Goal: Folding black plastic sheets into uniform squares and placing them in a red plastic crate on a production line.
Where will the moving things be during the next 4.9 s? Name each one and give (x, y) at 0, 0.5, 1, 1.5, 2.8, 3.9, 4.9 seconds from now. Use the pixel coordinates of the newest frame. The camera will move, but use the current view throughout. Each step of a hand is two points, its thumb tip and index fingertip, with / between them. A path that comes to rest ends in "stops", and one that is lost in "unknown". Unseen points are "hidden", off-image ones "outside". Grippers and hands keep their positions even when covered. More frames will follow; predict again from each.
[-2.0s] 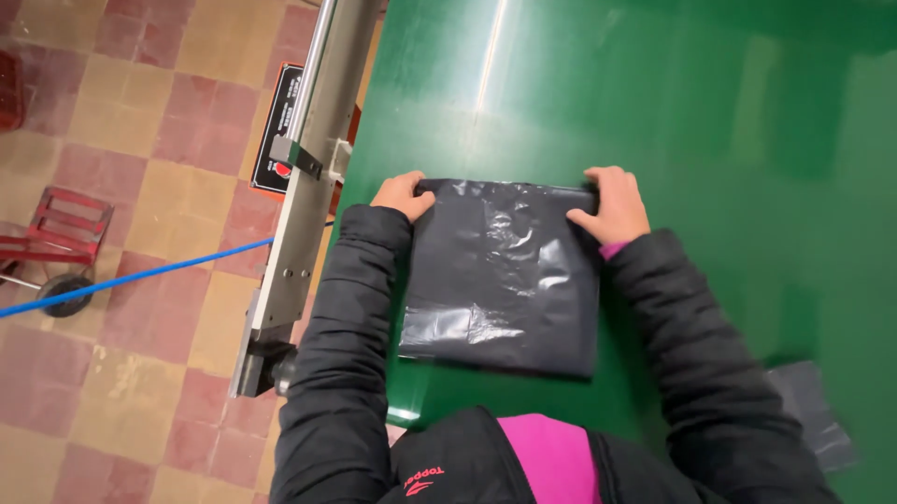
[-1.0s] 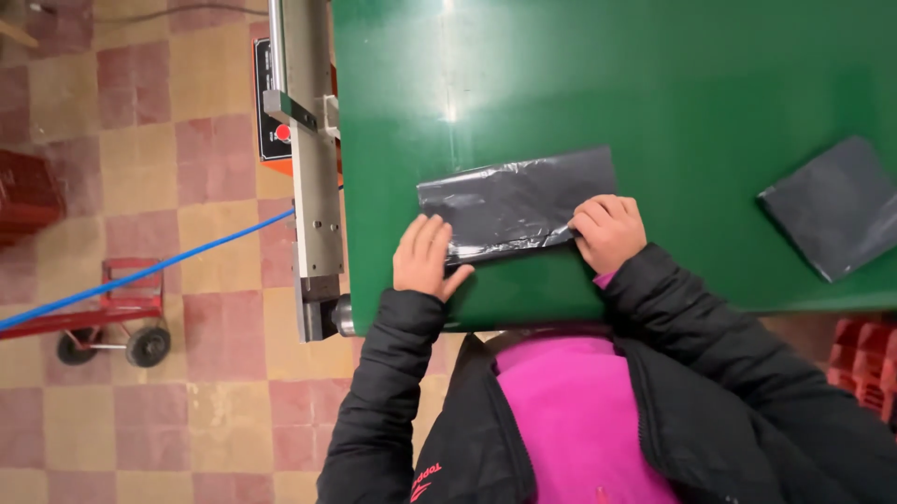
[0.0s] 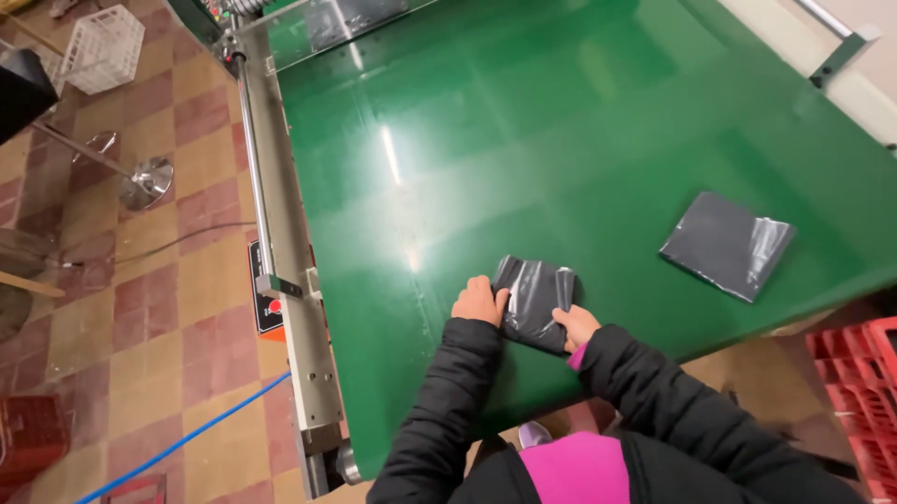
black plastic sheet: (534, 301) (656, 282) (669, 270) (709, 290) hidden hidden hidden
black plastic sheet: hidden hidden hidden hidden (668, 67) (683, 289) (655, 268)
left hand: (508, 290)/(488, 289) (624, 271)/(605, 264) (638, 248)/(615, 247) (684, 270)/(671, 255) (640, 390)/(609, 403) (713, 422)/(728, 406) (565, 248)/(551, 251)
right hand: (553, 307)/(544, 305) (671, 277)/(711, 255) (697, 267)/(737, 244) (719, 286)/(786, 237) (765, 316)/(793, 295) (864, 407)/(880, 369) (661, 212)/(654, 182)

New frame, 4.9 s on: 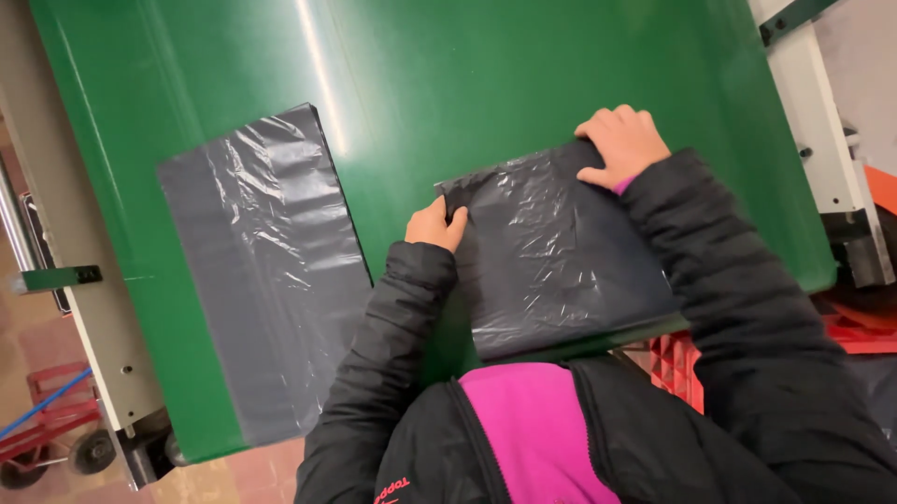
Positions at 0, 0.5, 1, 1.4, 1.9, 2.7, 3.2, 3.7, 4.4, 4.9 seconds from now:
black plastic sheet: (554, 252) (551, 313) (582, 351) (599, 345) (599, 302) (606, 292) stops
black plastic sheet: (266, 273) (266, 273) (266, 273) (266, 273) (266, 273) (319, 255) (318, 342) (306, 202) (304, 213) (300, 250)
left hand: (465, 209)/(452, 207) (448, 264)/(499, 249) (510, 383)/(482, 368) (538, 392)/(528, 383) (560, 290)/(538, 281) (272, 424)/(281, 433) outside (157, 229)/(140, 214) (218, 223)/(227, 207) (159, 275)/(203, 252)
right hand: (581, 176)/(582, 136) (605, 242)/(604, 240) (635, 361)/(630, 352) (549, 395)/(545, 370) (602, 326)/(609, 322) (457, 425)/(459, 406) (437, 466)/(442, 447) (304, 156)/(299, 157) (285, 143)/(284, 126) (296, 286)/(277, 283)

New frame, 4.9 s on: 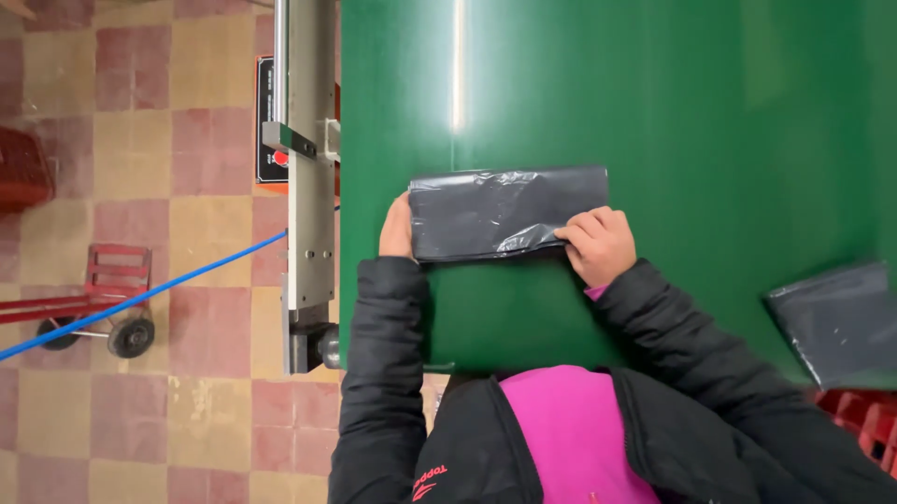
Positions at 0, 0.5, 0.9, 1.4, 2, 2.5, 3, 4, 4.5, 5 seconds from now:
black plastic sheet: (507, 213) (541, 260) (554, 261) (719, 312) outside outside outside outside outside outside
left hand: (390, 199)/(422, 189) (495, 318)/(489, 308) (519, 246)/(506, 250) (671, 294)/(659, 281) (861, 285)/(838, 264) outside outside (701, 373)/(700, 354) (676, 395)/(692, 348) (716, 373)/(756, 341)
right hand: (569, 241)/(560, 232) (512, 327)/(498, 308) (577, 270)/(579, 280) (705, 319)/(752, 297) outside outside outside (815, 332)/(829, 320) (814, 351)/(813, 340) (811, 390)/(805, 361)

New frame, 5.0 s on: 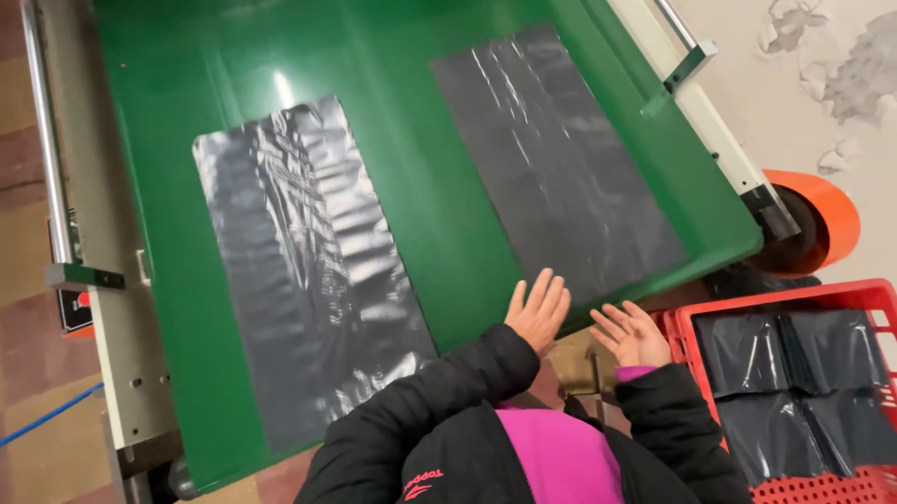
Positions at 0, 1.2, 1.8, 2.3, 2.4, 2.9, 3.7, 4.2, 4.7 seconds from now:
black plastic sheet: (558, 165) (523, 192) (520, 168) (516, 173) (524, 176) (549, 215) (574, 228) (574, 238) (607, 242)
black plastic sheet: (314, 273) (314, 273) (314, 273) (314, 273) (314, 273) (314, 273) (314, 273) (314, 273) (373, 262)
left hand: (551, 329)/(562, 288) (436, 153)/(429, 154) (539, 180)/(531, 156) (482, 153)/(498, 155) (460, 150)/(489, 156) (462, 210)/(460, 205) (549, 229)/(537, 243) (533, 238)/(512, 230) (313, 433)/(310, 435)
right hand: (632, 320)/(624, 301) (562, 121)/(559, 109) (540, 123)/(539, 109) (539, 120)/(540, 100) (552, 123)/(552, 111) (610, 239)/(604, 232) (581, 278)/(576, 276) (600, 260)/(613, 243) (499, 385)/(490, 384)

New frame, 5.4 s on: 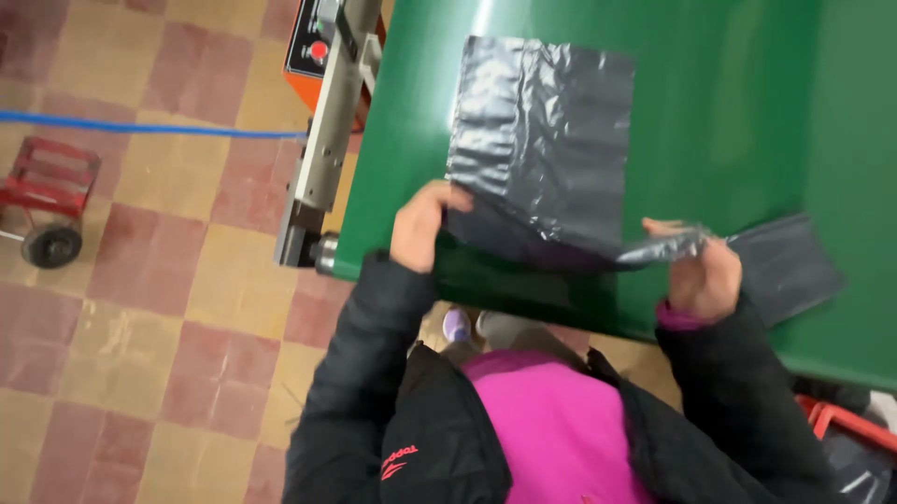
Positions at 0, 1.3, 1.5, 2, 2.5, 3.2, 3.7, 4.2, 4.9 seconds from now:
black plastic sheet: (540, 161) (522, 142) (525, 150) (542, 168) (565, 200) (748, 235) (716, 235) (858, 392) (793, 434)
left hand: (440, 203)/(460, 204) (422, 79)/(471, 97) (415, 102)/(446, 111) (468, 216)/(463, 215) (548, 172)/(529, 171) (733, 195)/(723, 181) (716, 211)/(705, 191) outside (788, 439)/(796, 432)
right hand: (714, 244)/(669, 230) (589, 85)/(592, 79) (585, 174)/(581, 164) (535, 222)/(527, 181) (586, 223)/(578, 219) (782, 246)/(838, 249) (753, 256)/(817, 248) (882, 422)/outside (801, 469)/(825, 491)

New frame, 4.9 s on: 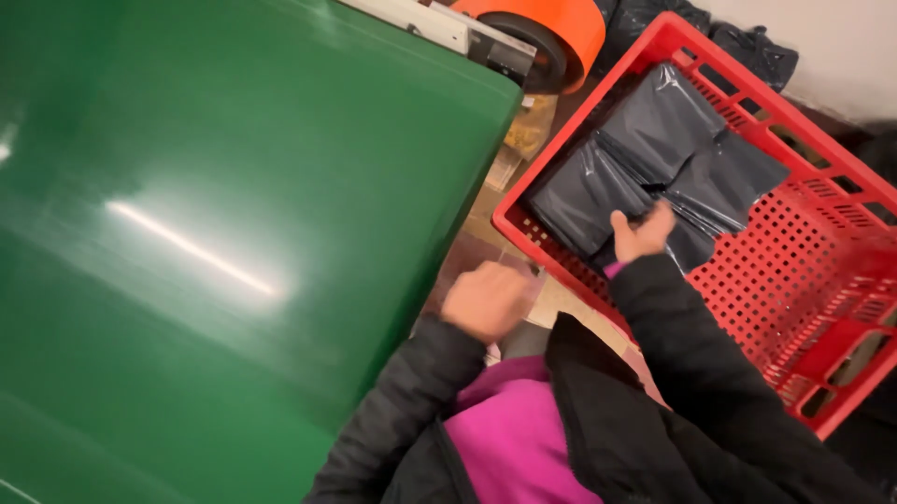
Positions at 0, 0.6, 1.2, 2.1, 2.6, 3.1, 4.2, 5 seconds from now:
black plastic sheet: (589, 196) (554, 207) (531, 216) stops
black plastic sheet: hidden (63, 97) (63, 97) (262, 273) (291, 248) (275, 259) (274, 321) (291, 297)
left hand: (525, 299)/(521, 291) (554, 270)/(552, 263) (395, 337)/(364, 311) (139, 333)/(162, 333) (174, 293)/(171, 300) (222, 300)/(222, 281) (312, 391)/(312, 389) (206, 360)/(197, 373)
right hand: (618, 213)/(652, 194) (544, 222)/(548, 176) (486, 237)/(478, 205) (175, 227)/(172, 211) (210, 192)/(197, 181) (200, 217)/(183, 208) (304, 385)/(265, 386) (310, 320)/(300, 293)

